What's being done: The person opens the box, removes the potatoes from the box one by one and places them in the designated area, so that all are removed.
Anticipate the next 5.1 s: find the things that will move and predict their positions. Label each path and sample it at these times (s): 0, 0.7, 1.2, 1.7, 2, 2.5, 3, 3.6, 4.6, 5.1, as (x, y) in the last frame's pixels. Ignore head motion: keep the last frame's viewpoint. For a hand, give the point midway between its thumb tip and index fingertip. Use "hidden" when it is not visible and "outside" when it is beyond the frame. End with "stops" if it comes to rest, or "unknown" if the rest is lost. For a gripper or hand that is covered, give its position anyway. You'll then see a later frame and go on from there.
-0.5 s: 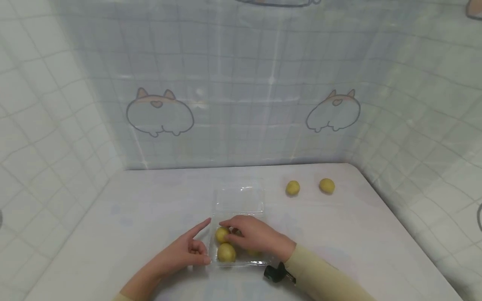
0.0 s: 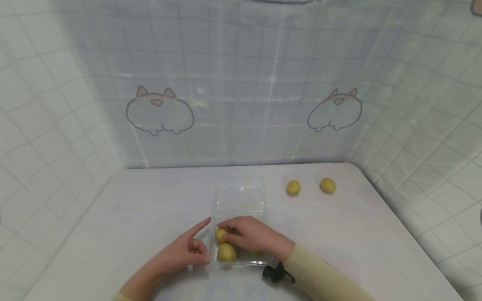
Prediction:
small yellow potato: (223, 235) (223, 235) (224, 232) (226, 228) (227, 225) (232, 218) (246, 210) (261, 206) (285, 209) (290, 214)
right hand: (213, 234) (213, 237) (214, 234) (216, 231) (216, 228) (220, 221) (236, 213) (251, 208) (276, 211) (282, 215)

